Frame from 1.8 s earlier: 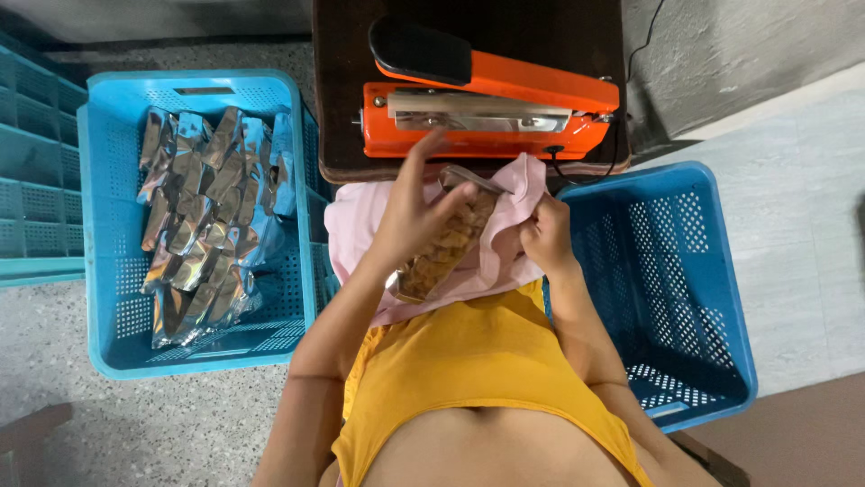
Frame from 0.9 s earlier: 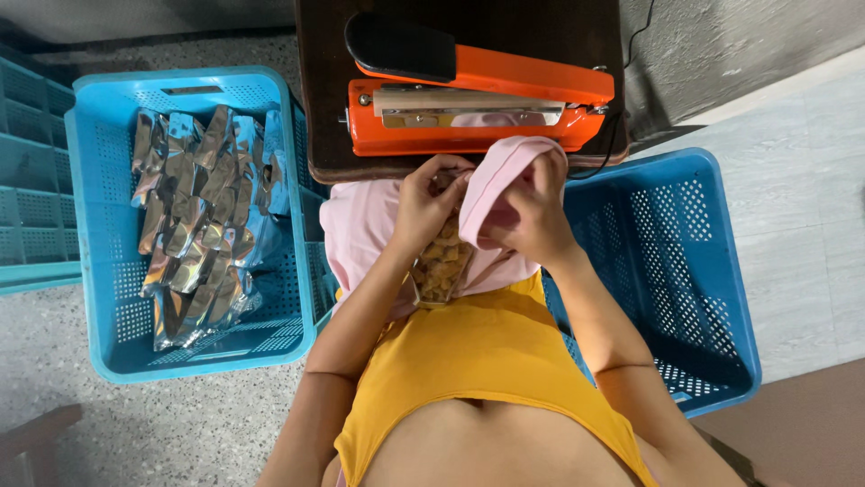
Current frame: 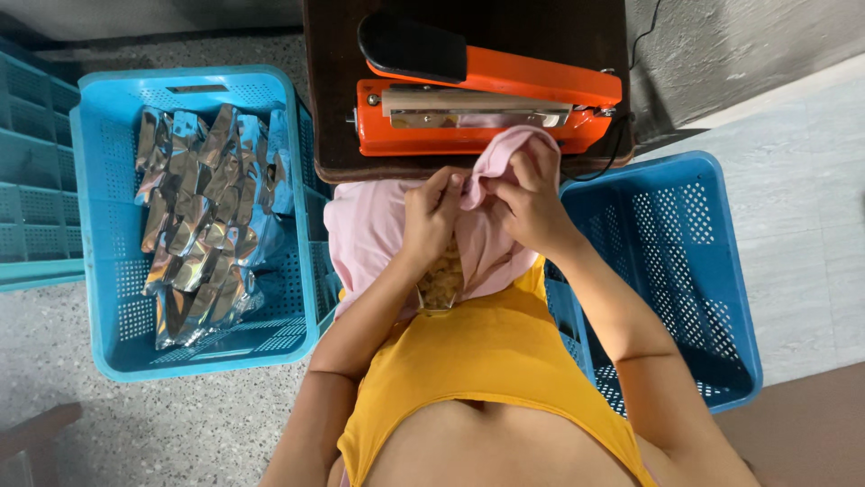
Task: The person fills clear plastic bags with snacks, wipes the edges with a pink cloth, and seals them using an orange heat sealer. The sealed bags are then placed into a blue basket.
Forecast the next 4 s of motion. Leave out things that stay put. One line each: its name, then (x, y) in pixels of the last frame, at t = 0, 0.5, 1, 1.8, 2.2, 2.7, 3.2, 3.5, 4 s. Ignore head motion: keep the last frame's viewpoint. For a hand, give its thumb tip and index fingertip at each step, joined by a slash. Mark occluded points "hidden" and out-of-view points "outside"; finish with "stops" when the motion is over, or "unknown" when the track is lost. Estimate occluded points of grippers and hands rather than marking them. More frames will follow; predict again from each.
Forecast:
pink cloth: (457, 230) (470, 238) (451, 239) (416, 243) (406, 244) (443, 228) (437, 250) (431, 260) (426, 234)
clear and silver snack bag: (441, 264) (458, 244) (454, 252) (480, 232) (524, 172) (450, 166) (402, 150) (417, 172) (403, 180)
left hand: (458, 176)/(470, 179) (451, 181)/(449, 176) (457, 197)/(466, 184) (445, 145)/(460, 141) (473, 183)/(459, 140) (421, 210)/(464, 179) (380, 211)/(408, 166) (357, 185)/(364, 157) (387, 227)/(414, 208)
right hand: (489, 201)/(483, 183) (531, 195)/(532, 179) (489, 191)/(482, 181) (570, 248)/(526, 181) (499, 210)/(545, 165) (451, 225)/(455, 176) (455, 231)/(488, 183) (489, 242)/(514, 199) (419, 243)/(420, 202)

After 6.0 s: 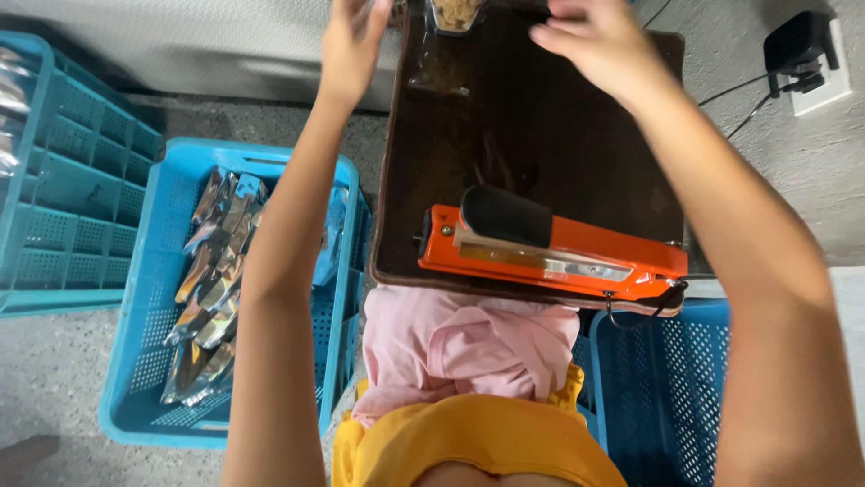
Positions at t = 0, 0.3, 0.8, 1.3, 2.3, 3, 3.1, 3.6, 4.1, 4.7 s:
pink cloth: (466, 346) (466, 346) (457, 365) (498, 391) (536, 368) (504, 372) (509, 375) (515, 394) (501, 378) (495, 378)
clear and silver snack bag: hidden hidden (319, 256) (416, 375) (489, 406) (492, 390) (502, 386) (495, 385) (479, 388) (487, 412)
left hand: (381, 20)/outside (342, 248)/(327, 236) (334, 270)/(328, 271) (412, 418)/(407, 419) (575, 422)/(567, 414) (533, 348)/(535, 334) (520, 333)/(511, 309) (529, 326)/(516, 317) (519, 330)/(519, 308) (540, 341)/(540, 331)
right hand: (541, 36)/(556, 2) (574, 387)/(560, 373) (538, 390)/(546, 394) (584, 407)/(618, 382) (613, 377)/(616, 357) (546, 375)/(556, 356) (560, 366)/(565, 358) (568, 367)/(593, 339) (537, 366)/(536, 336) (540, 356)/(538, 340)

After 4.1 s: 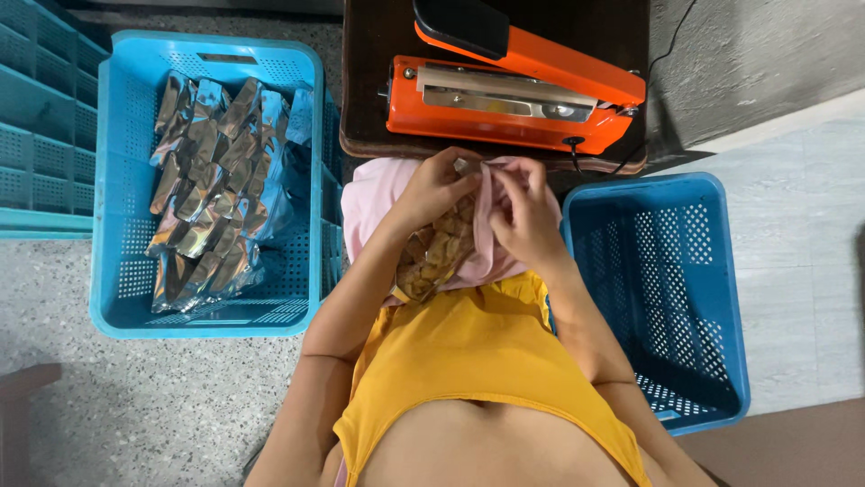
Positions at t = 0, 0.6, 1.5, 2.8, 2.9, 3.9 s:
pink cloth: (459, 223) (454, 225) (445, 225) (422, 223) (422, 224) (438, 242)
clear and silver snack bag: (441, 241) (446, 250) (456, 251) (508, 164) (493, 177) (410, 128)
left hand: (475, 175)/(475, 157) (492, 171)/(493, 164) (474, 191)/(481, 181) (509, 200)/(488, 155) (507, 208)/(488, 157) (377, 137)/(385, 116)
right hand: (494, 206)/(491, 175) (497, 198)/(493, 181) (504, 185)/(511, 160) (553, 169)/(540, 149) (534, 194)/(518, 162) (442, 227)/(482, 170)

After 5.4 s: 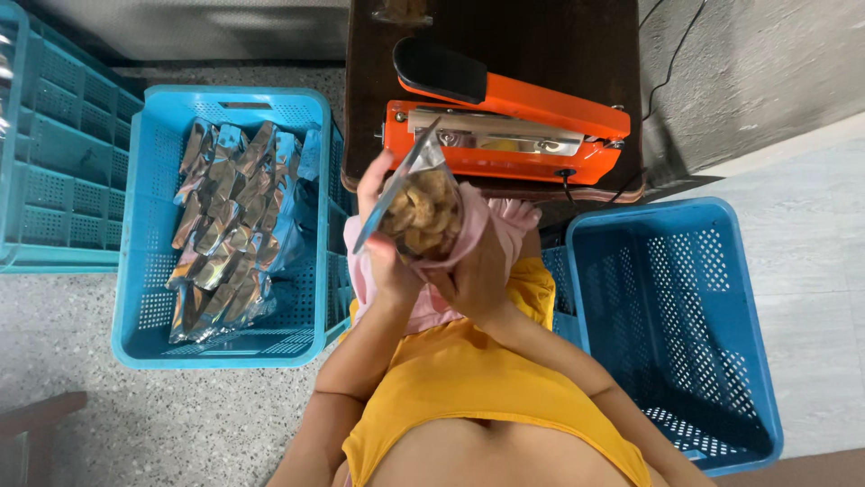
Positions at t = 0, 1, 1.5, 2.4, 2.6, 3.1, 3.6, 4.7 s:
pink cloth: (446, 271) (453, 261) (453, 261) (438, 259) (444, 256) (472, 253) (493, 260) (473, 250)
clear and silver snack bag: (412, 203) outside outside outside outside hidden hidden hidden
clear and silver snack bag: hidden hidden hidden hidden (280, 234) (290, 223) (469, 243) (454, 258)
left hand: (374, 243)/(390, 159) outside outside (295, 215)/(273, 198) (287, 217)/(280, 217) (272, 237)/(275, 240) (481, 197)/(461, 189) (503, 189)/(494, 171)

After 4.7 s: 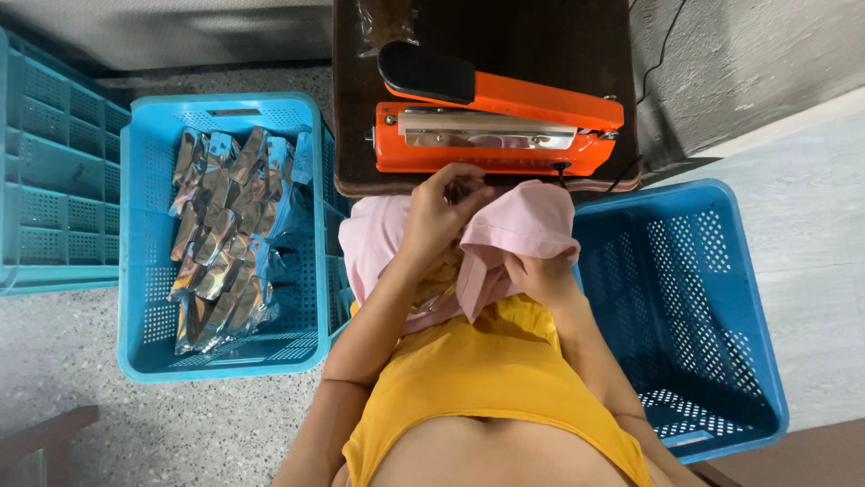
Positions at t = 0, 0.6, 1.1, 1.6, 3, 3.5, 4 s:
pink cloth: (466, 250) (473, 243) (473, 247) (480, 256) (468, 254) (447, 245) (458, 256)
clear and silver snack bag: (443, 264) (445, 266) (446, 272) (462, 244) (440, 252) (428, 204) (378, 194)
left hand: (488, 193)/(478, 174) (481, 193)/(492, 178) (481, 200)/(499, 173) (478, 187)/(486, 172) (444, 158)/(449, 176) (474, 169)/(484, 175) (367, 124)/(394, 124)
right hand: (503, 252)/(502, 224) (499, 204)/(507, 187) (508, 205)/(510, 192) (534, 216)/(534, 207) (479, 302)/(465, 287) (436, 262)/(467, 206) (431, 303)/(468, 241)

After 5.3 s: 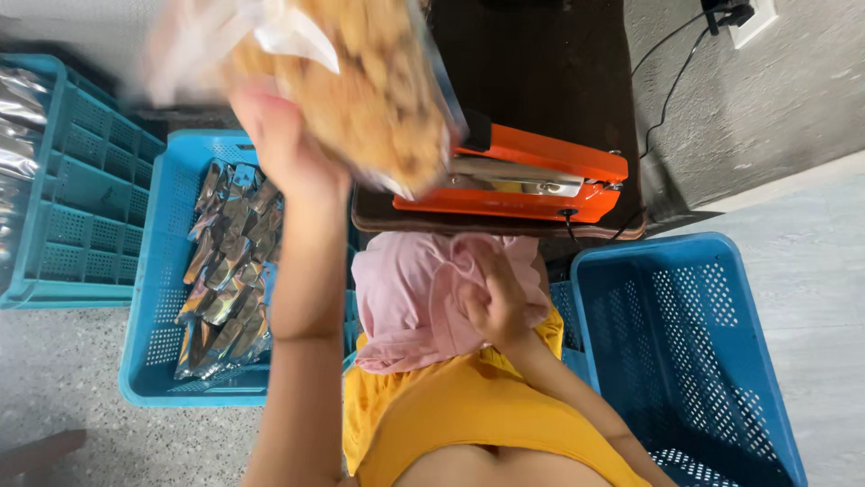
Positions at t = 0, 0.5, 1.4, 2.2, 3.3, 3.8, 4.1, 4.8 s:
pink cloth: (439, 298) (441, 303) (446, 301) (462, 304) (466, 296) (489, 298) (513, 293) (473, 268)
clear and silver snack bag: (338, 74) (413, 6) (414, 49) stops
clear and silver snack bag: hidden hidden hidden hidden (457, 269) (467, 297) stops
left hand: (276, 100)/(273, 65) outside (304, 143)/(287, 126) (293, 258)/(280, 250) (510, 279)/(499, 265) (477, 249)/(470, 241) (468, 245)/(460, 221) (454, 230)/(469, 221)
right hand: (466, 282)/(478, 247) (491, 301)/(484, 280) (538, 295)/(532, 267) (525, 320)/(528, 286) (518, 293)/(513, 271) (527, 275)/(533, 253) (523, 266)/(528, 241) (483, 258)/(491, 219)

